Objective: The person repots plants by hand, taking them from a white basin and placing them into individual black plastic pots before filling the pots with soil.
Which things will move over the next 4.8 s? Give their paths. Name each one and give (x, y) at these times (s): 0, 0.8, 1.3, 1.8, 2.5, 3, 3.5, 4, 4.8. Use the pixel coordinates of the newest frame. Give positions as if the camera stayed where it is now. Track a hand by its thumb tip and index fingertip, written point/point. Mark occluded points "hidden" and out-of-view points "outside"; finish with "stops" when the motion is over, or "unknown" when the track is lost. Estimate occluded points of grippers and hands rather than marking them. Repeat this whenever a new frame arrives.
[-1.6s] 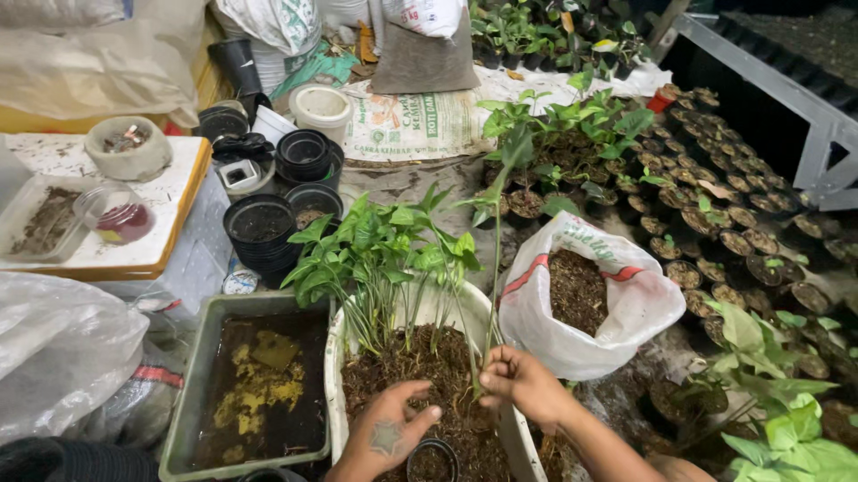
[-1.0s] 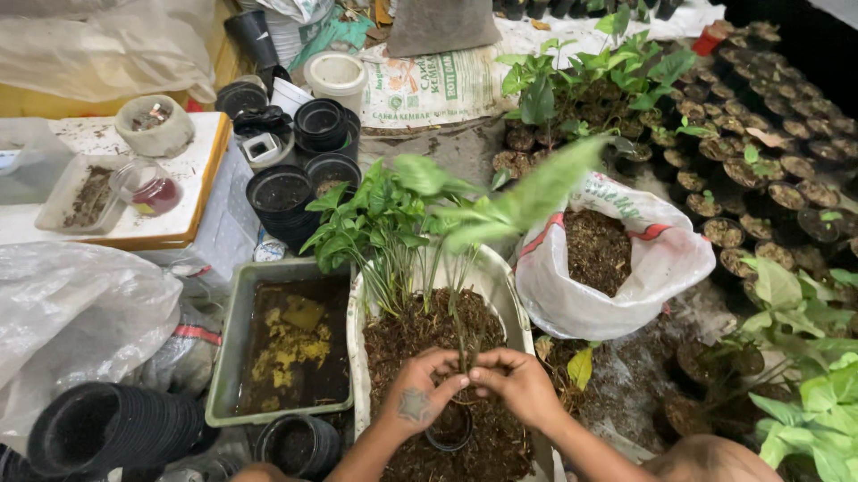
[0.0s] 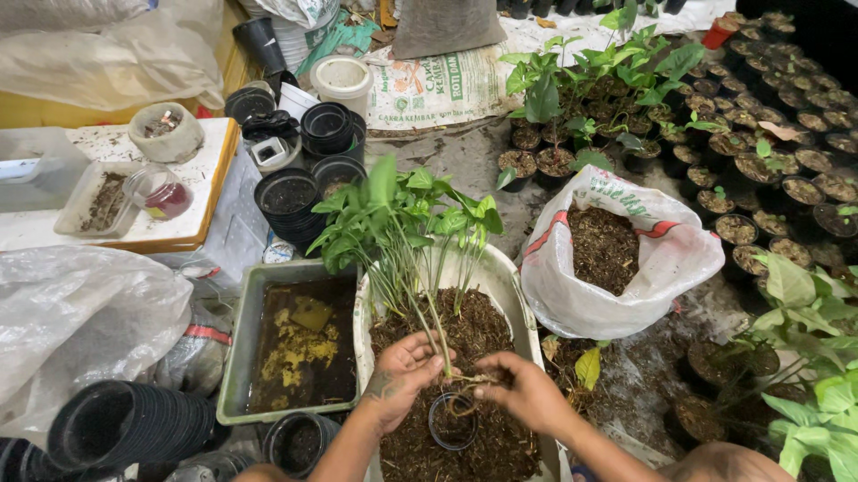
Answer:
arrowhead plant with long stems: (402, 248) (364, 276) (332, 275) (345, 278) (330, 283) (294, 318) (306, 308) (290, 291) (312, 314)
left hand: (441, 358)/(445, 337) (461, 366)/(458, 344) (448, 361)/(445, 347) (447, 366)/(445, 350) (465, 386)/(465, 370) (448, 367)/(446, 358) (445, 365)/(437, 351) (437, 361)/(431, 349) (451, 375)/(450, 364)
right hand: (479, 395)/(479, 370) (472, 374)/(467, 361) (459, 427)/(450, 389) (462, 413)/(453, 391) (472, 384)/(471, 373) (451, 426)/(438, 399) (455, 411)/(455, 392) (449, 418)/(447, 391) (457, 397)/(452, 393)

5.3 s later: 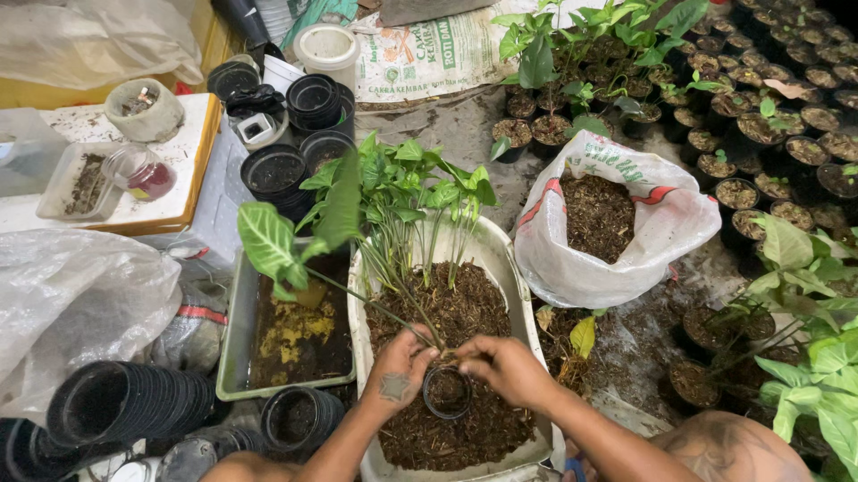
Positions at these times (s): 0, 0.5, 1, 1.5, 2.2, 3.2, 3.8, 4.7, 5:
arrowhead plant with long stems: (328, 261) (351, 263) (372, 318) (419, 358) (414, 347) (434, 374) (435, 368) (427, 352) (453, 359)
left hand: (434, 352)/(435, 343) (445, 367)/(445, 355) (432, 379)/(433, 370) (441, 387)/(445, 373) (447, 378)/(455, 377) (433, 362)/(446, 353) (444, 367)/(449, 357) (457, 384)/(458, 378) (451, 383)/(462, 379)
right hand: (462, 372)/(458, 358) (460, 349)/(454, 343) (451, 375)/(440, 354) (469, 398)/(461, 376) (471, 409)/(465, 402) (495, 414)/(498, 387) (479, 422)/(466, 396) (472, 409)/(468, 402) (466, 406)/(462, 402)

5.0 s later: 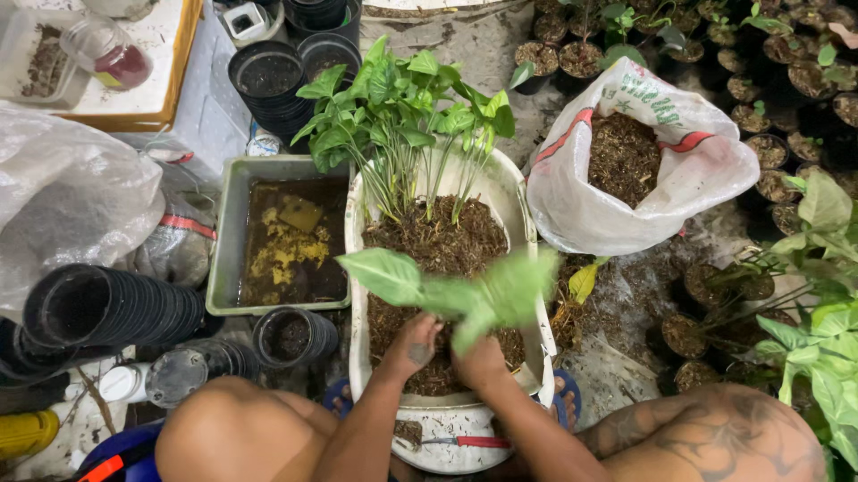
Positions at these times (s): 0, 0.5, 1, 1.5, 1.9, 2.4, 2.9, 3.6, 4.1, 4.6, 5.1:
arrowhead plant with long stems: (449, 295) (416, 265) (440, 310) (390, 288) (434, 296) (432, 287) (436, 285) (431, 298) (440, 280) (446, 296) (458, 266)
left hand: (445, 317)/(456, 314) (429, 315)/(437, 309) (424, 324)/(440, 314) (431, 326)/(431, 313) (426, 319)/(434, 320) (433, 324)/(443, 316) (433, 323)/(439, 313) (427, 310)/(429, 306) (437, 325)/(433, 318) (441, 325)/(434, 305) (442, 319)/(439, 311)
right hand: (457, 340)/(452, 336) (455, 370)/(472, 323) (466, 325)/(462, 301) (454, 308)/(444, 288) (441, 316)/(438, 303) (463, 316)/(475, 283) (462, 339)/(470, 321) (432, 314)/(428, 300) (462, 363)/(482, 314) (476, 349)/(478, 325) (469, 348)/(455, 329)

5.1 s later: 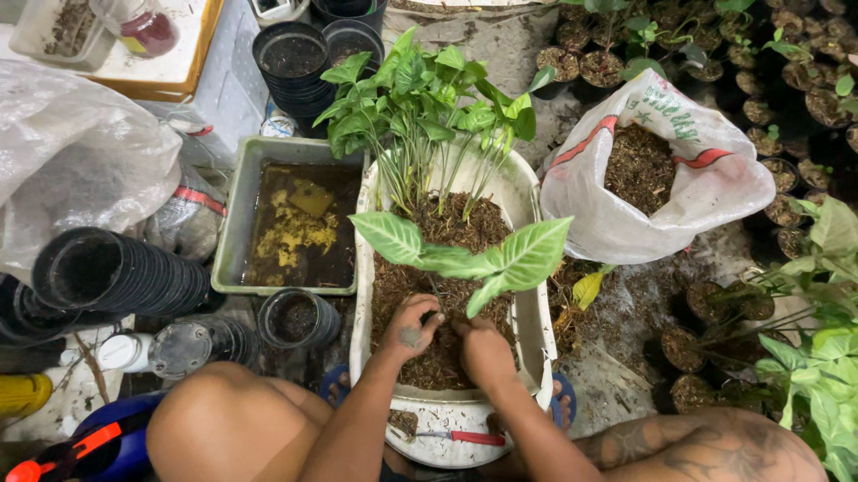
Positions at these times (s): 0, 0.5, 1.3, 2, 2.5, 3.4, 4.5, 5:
arrowhead plant with long stems: (463, 264) (465, 265) (433, 292) (436, 274) (438, 283) (478, 186) (589, 353) (475, 254)
small black plastic pot: (444, 325) (444, 325) (444, 325) (444, 325) (439, 330) (453, 263) (476, 314) (464, 309)
left hand: (443, 316)/(440, 307) (444, 317)/(441, 310) (438, 327)/(436, 312) (436, 327)/(436, 313) (417, 313)/(416, 299) (429, 270)/(418, 250) (460, 317)/(461, 301) (443, 290)/(444, 281)
right hand: (468, 346)/(455, 326) (446, 363)/(443, 337) (450, 320)/(450, 306) (454, 316)/(458, 305) (447, 387)/(484, 337) (488, 311)/(488, 271) (502, 325)/(492, 300) (494, 301)/(489, 286)

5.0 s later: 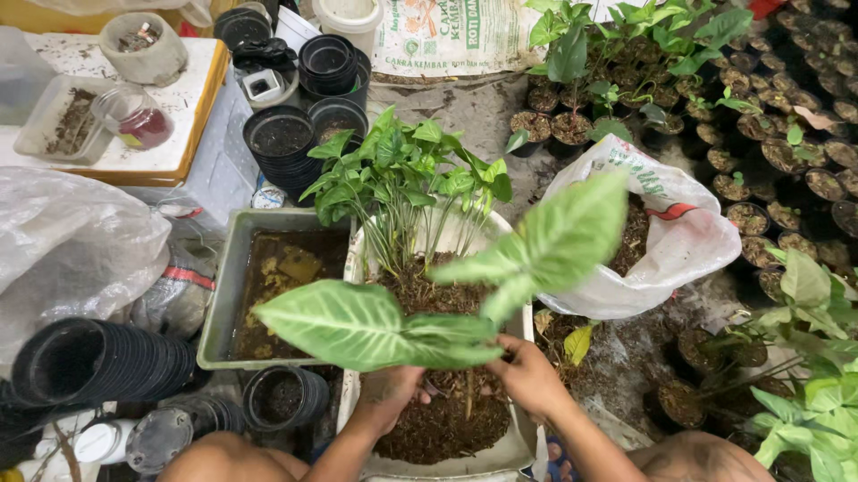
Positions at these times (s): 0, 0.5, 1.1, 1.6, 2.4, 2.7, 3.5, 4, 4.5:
arrowhead plant with long stems: (463, 315) (447, 361) (513, 276) (481, 347) (499, 255) (431, 247) (451, 232) (581, 334) (498, 210)
small black plastic pot: (453, 375) (447, 364) (443, 370) (445, 367) (449, 362) (444, 344) (437, 304) (468, 359) (457, 344)
left hand: (431, 354)/(433, 344) (417, 364)/(426, 342) (451, 379)/(432, 342) (436, 354)/(420, 339) (430, 353)/(420, 342) (414, 341)/(412, 335) (412, 309)/(410, 301) (445, 345)/(447, 333) (432, 336)/(431, 332)
right hand: (485, 362)/(479, 346) (472, 365)/(475, 342) (459, 356)/(458, 354) (465, 366)/(455, 349) (460, 372)/(462, 335) (475, 345)/(467, 345) (467, 371)/(472, 350) (518, 362)/(501, 338) (504, 373)/(469, 326)

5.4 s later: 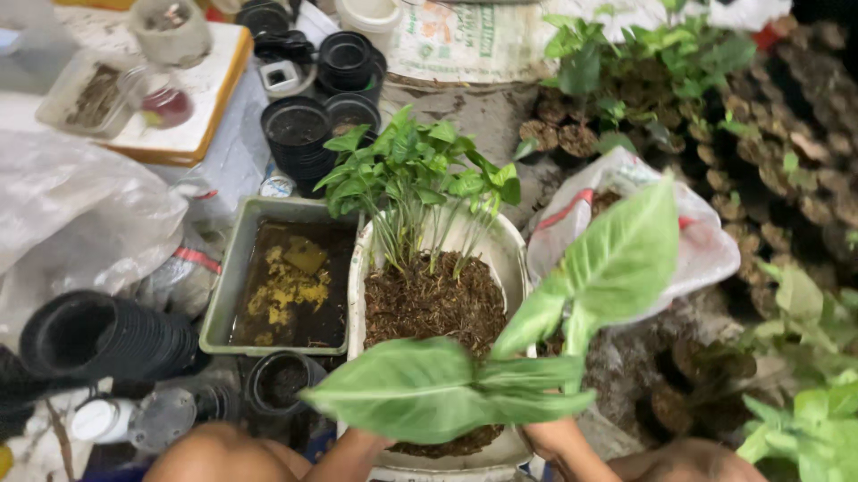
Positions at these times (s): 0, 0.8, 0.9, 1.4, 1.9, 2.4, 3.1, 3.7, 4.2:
arrowhead plant with long stems: (503, 361) (500, 361) (466, 365) (516, 329) (500, 317) (514, 284) (531, 261) (521, 255) (600, 377)
small black plastic pot: hidden hidden (437, 381) (443, 396) (444, 399) (449, 388) (445, 381) (453, 382) (464, 410)
left hand: (429, 367)/(433, 354) (404, 382)/(410, 381) (412, 385)/(416, 377) (441, 438)/(436, 368) (449, 422)/(440, 354) (452, 417)/(437, 361) (447, 409)/(435, 347) (450, 419)/(423, 369) (436, 459)/(437, 395)
right hand: (501, 392)/(505, 356) (481, 398)/(473, 375) (480, 396)/(478, 373) (481, 379)/(472, 375) (451, 435)/(469, 388) (464, 417)/(466, 389) (472, 421)/(474, 408) (494, 390)/(496, 374) (489, 381)/(490, 380)

